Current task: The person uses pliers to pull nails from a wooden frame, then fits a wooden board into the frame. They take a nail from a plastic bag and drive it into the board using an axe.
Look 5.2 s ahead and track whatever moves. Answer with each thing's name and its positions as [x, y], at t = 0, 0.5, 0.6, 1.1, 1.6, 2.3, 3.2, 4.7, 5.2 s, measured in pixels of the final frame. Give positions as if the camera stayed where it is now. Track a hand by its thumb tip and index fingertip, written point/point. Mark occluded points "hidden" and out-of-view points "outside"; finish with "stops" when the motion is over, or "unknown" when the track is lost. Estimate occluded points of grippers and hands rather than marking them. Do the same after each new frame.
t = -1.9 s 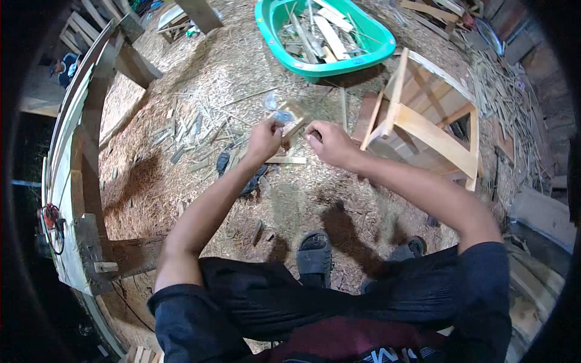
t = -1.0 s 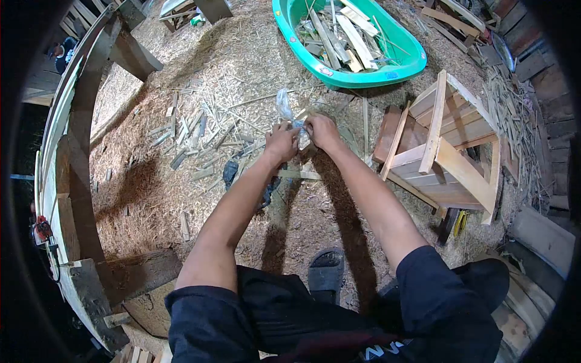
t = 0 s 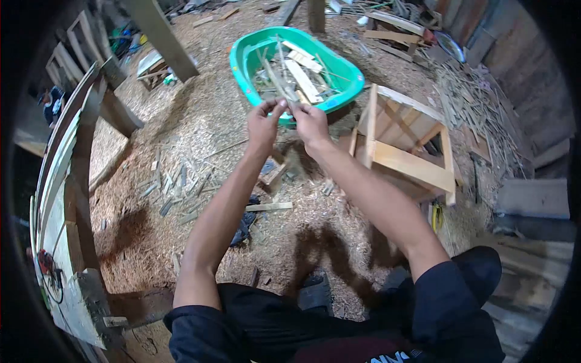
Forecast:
axe with dark wooden handle: [423, 217] [423, 217] [423, 217] [425, 199] [454, 186] [481, 194] [482, 189] [476, 188] [477, 189]
small metal nail: [288, 105] hidden hidden hidden [471, 170] [454, 180] stops
left hand: [283, 103]/[283, 100] [459, 127]/[457, 128] [468, 194]/[466, 193] [453, 221]/[451, 219] [468, 173]/[470, 166] [453, 180]/[452, 176] stops
right hand: [290, 104]/[285, 110] [476, 120]/[467, 121] [480, 158]/[473, 158] [416, 212]/[421, 208] [446, 191]/[446, 187] [470, 198]/[472, 194] [479, 211]/[484, 198] [471, 205]/[476, 194] [474, 208]/[479, 199]

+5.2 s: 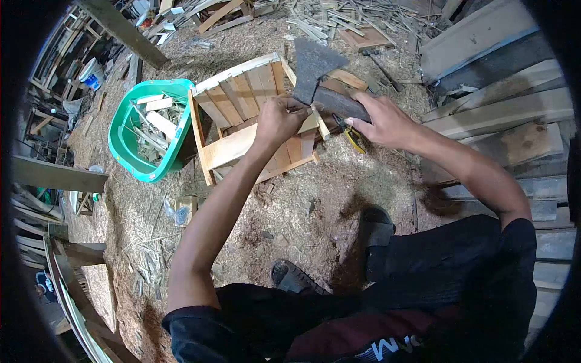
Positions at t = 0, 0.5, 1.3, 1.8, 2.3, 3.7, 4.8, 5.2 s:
left hand: [308, 112]/[305, 110] [307, 110]/[304, 107] [308, 112]/[305, 109] [307, 110]/[301, 103] [317, 133]/[303, 108] [307, 110]/[303, 105] stops

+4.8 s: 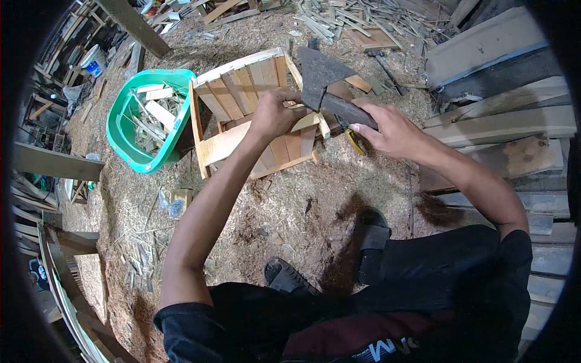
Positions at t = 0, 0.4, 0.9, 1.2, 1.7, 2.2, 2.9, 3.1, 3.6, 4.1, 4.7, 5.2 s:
axe with dark wooden handle: [339, 103] [339, 99] [340, 103] [345, 97] [364, 126] [372, 161] stops
small metal nail: [311, 106] [311, 107] [313, 109] hidden hidden hidden hidden hidden [329, 130] [313, 98] [310, 98] [307, 101]
left hand: [309, 109]/[306, 102] [311, 110]/[307, 104] [311, 110]/[305, 106] [310, 108]/[306, 99] [335, 164]/[339, 155] [341, 179]/[330, 161] [340, 182]/[331, 165] [341, 178]/[334, 165] [333, 172]/[333, 161] [314, 135]/[306, 100] [320, 132]/[304, 101] [319, 130]/[305, 105]
right hand: [357, 127]/[352, 106] [356, 120]/[353, 101] [359, 124]/[355, 102] [360, 118]/[360, 98] [363, 139]/[366, 134] [366, 158]/[371, 152] [323, 148]/[320, 144] [325, 148]/[322, 144] [327, 132]/[326, 129] [318, 98]/[316, 96] [312, 98]/[311, 96] [312, 102]/[312, 100]

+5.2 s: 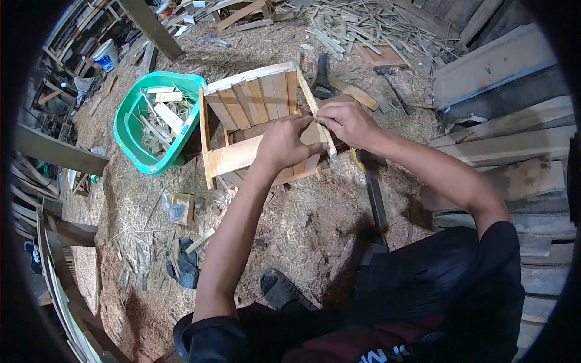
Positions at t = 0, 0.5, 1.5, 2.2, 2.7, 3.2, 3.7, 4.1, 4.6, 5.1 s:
axe with dark wooden handle: [372, 181] [372, 181] [372, 181] [372, 181] [372, 181] [379, 182] [335, 167] [333, 172] [332, 143] [333, 92]
slatted wooden frame: [263, 127] [263, 127] [263, 127] [263, 127] [263, 127] [263, 127] [263, 127] [261, 126] [251, 122] [252, 122]
left hand: [325, 148]/[312, 122] [324, 147]/[311, 120] [318, 129]/[310, 117] [316, 123]/[308, 122] [316, 127]/[312, 124] [319, 128]/[314, 123] [315, 127]/[311, 121] [316, 127]/[313, 123] [303, 98]/[299, 96] [299, 96]/[291, 95]
right hand: [319, 120]/[320, 117] [321, 121]/[321, 118] [319, 123]/[321, 121] [322, 124]/[317, 119] [353, 135]/[359, 142] [359, 179]/[370, 180] [319, 173]/[326, 165] [317, 171]/[323, 165] [314, 144]/[315, 142] [317, 97]/[321, 94]

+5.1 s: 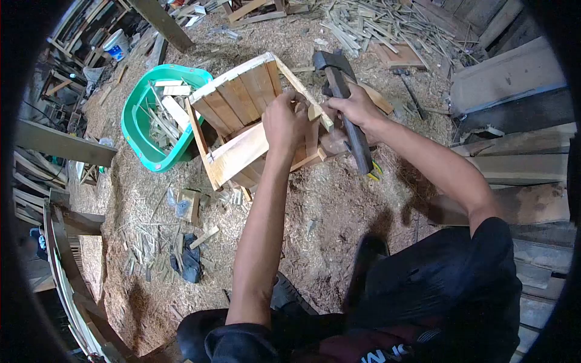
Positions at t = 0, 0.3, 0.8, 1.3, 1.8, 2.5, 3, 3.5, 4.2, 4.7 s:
axe with dark wooden handle: [343, 98] [338, 96] [336, 106] [338, 108] [339, 109] [336, 110] [338, 111] [344, 108] [332, 89] [332, 95]
left hand: [306, 102]/[298, 100] [305, 99]/[299, 101] [301, 91]/[296, 94] [302, 94]/[297, 96] [301, 92]/[295, 95] [300, 91]/[301, 92] [305, 98]/[302, 95] stops
right hand: [327, 101]/[331, 97] [317, 103]/[322, 97] [315, 109]/[322, 106] [316, 110]/[323, 108] [314, 109]/[326, 111] [314, 107]/[323, 108] [314, 110]/[326, 111] [320, 99]/[331, 105] [348, 101]/[346, 75] [347, 101]/[348, 79]

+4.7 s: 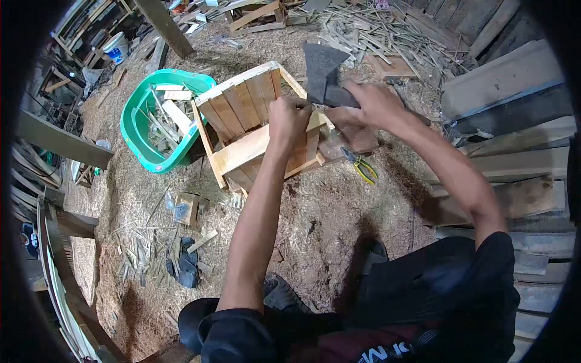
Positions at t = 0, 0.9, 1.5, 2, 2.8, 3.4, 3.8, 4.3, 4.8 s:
left hand: [311, 103]/[308, 101] [322, 123]/[307, 103] stops
right hand: [348, 106]/[349, 86] [342, 120]/[347, 95] [347, 110]/[350, 86] [347, 105]/[346, 82] [344, 108]/[346, 88] [344, 108]/[343, 88] [346, 107]/[346, 88] [345, 101]/[345, 82] [346, 108]/[344, 91]

